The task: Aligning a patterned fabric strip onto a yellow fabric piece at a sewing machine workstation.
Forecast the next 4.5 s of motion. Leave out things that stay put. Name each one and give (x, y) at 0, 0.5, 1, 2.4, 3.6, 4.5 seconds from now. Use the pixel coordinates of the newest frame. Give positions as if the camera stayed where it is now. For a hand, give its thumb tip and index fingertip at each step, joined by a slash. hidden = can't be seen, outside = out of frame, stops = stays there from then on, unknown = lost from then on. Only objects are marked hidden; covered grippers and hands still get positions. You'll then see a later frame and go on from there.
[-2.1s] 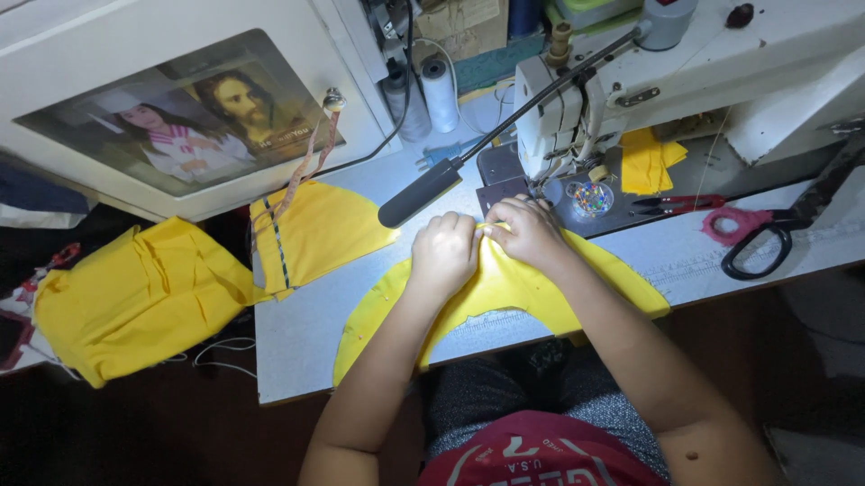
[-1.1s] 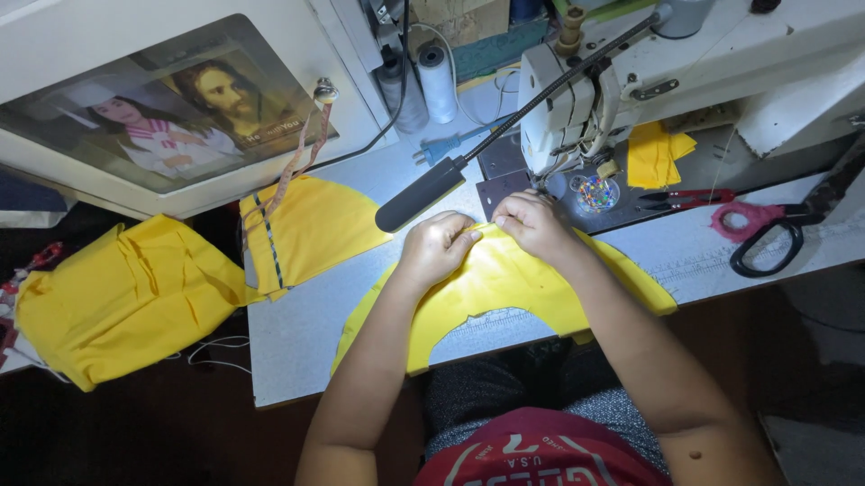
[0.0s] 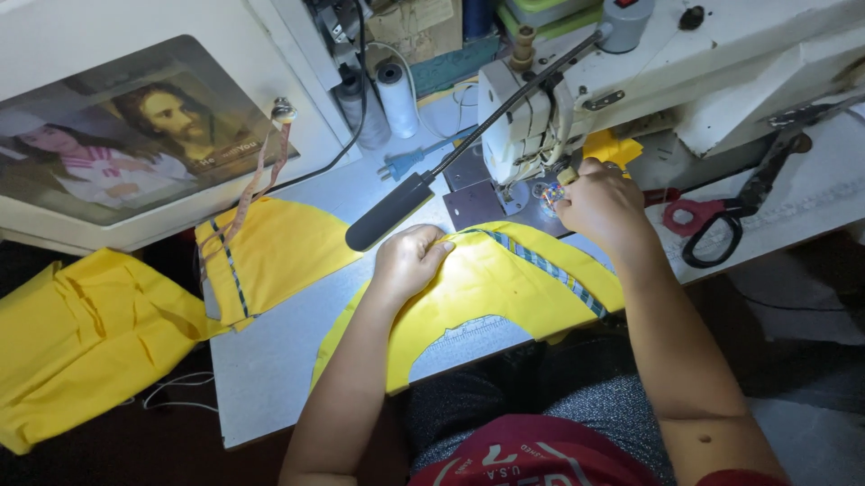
curved yellow fabric piece: (476, 283) (470, 283) (467, 290) (455, 290) stops
left hand: (449, 246)/(445, 248) (446, 241)/(442, 255) (450, 246)/(446, 249) (421, 252)/(428, 237) (423, 255)/(438, 234) (419, 258)/(421, 224)
right hand: (561, 201)/(577, 189) (584, 195)/(593, 204) (460, 243)/(465, 250) (448, 262)/(458, 264) (443, 265)/(454, 264) (453, 250)/(453, 247)

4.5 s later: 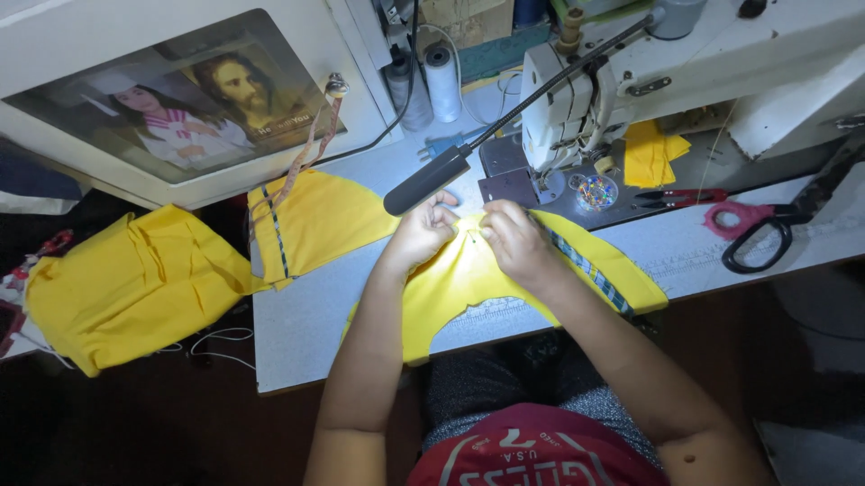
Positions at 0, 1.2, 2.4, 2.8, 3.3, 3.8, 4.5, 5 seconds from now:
curved yellow fabric piece: (481, 273) (480, 274) (468, 270) (467, 267) (467, 266) (461, 273) stops
blue-green plaid fabric strip: (578, 261) (526, 255) (481, 241) (477, 219) (459, 213) (465, 225) (461, 225) (457, 226)
left hand: (449, 235)/(454, 203) (458, 301)/(441, 254) (453, 287)/(444, 259) (440, 236)/(442, 229) (439, 234)/(439, 231) (437, 242)/(439, 239) (442, 238)/(439, 238) (428, 220)/(426, 208)
right hand: (483, 229)/(483, 227) (585, 275)/(561, 251) (499, 272)/(492, 246) (495, 221)/(478, 212) (475, 206)/(472, 204) (487, 218)/(481, 216) (476, 219)/(479, 219) (479, 223)/(479, 221)

